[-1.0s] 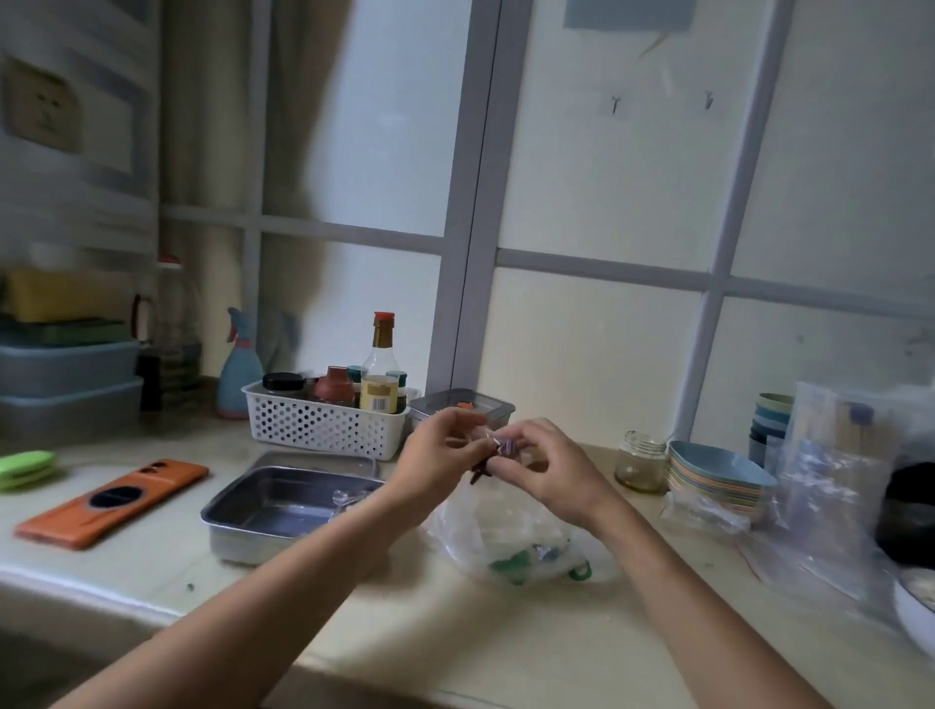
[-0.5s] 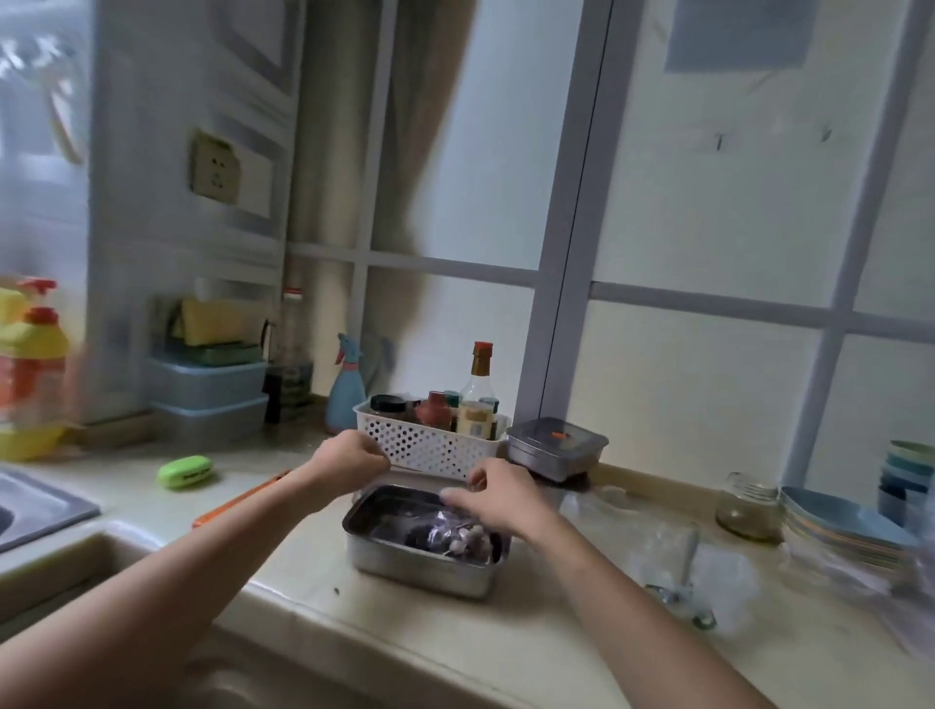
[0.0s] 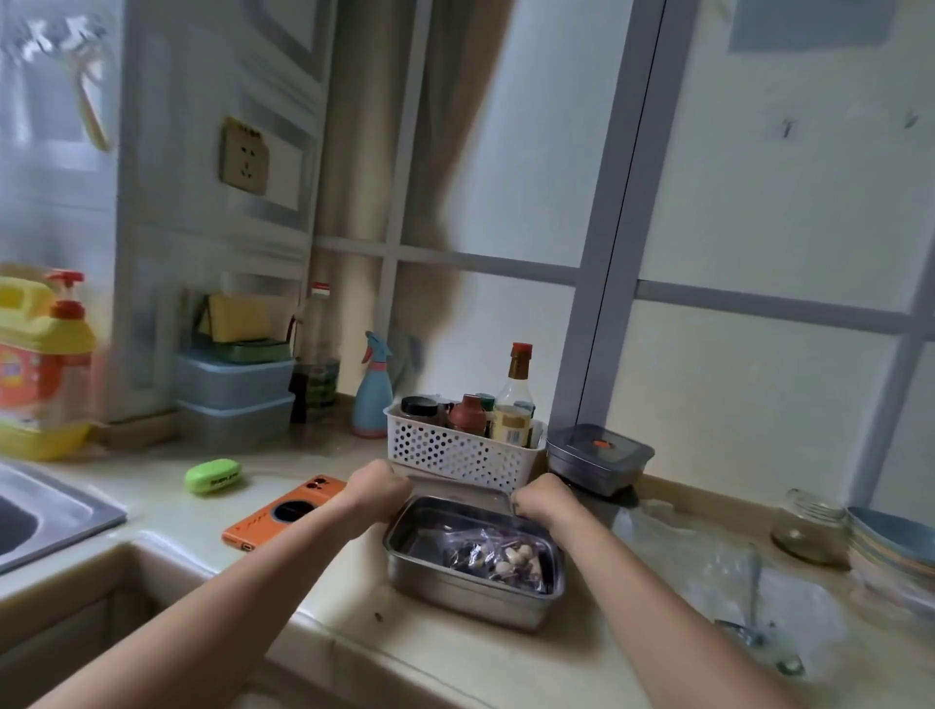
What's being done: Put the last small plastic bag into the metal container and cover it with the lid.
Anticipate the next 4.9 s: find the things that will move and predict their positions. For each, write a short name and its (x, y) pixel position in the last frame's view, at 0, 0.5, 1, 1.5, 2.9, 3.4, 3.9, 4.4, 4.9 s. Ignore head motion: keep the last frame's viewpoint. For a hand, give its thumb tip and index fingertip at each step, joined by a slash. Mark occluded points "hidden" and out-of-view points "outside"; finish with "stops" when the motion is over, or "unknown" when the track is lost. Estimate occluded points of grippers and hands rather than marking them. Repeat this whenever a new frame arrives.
rectangular metal container: (472, 564) (472, 564) (472, 564) (472, 564) (473, 581) (511, 520) (632, 446) (606, 436) (590, 433)
translucent gray lid with orange valve: (456, 490) (449, 483) (476, 461) (470, 528) (469, 539) (508, 486) (632, 425) (611, 417) (592, 412)
left hand: (402, 480)/(403, 497) (397, 470)/(397, 480) (382, 417)/(407, 441) (415, 480)/(415, 477) (464, 487)/(437, 501) (446, 412)/(454, 462) (560, 496)/(556, 472) (595, 505)/(571, 462) (595, 486)/(558, 447)
right hand: (516, 507)/(515, 506) (524, 487)/(509, 482) (564, 434)/(548, 468) (551, 535)/(552, 549) (482, 504)/(520, 518) (575, 469)/(580, 488) (678, 442)/(672, 451) (630, 444)/(632, 448) (612, 461)/(639, 432)

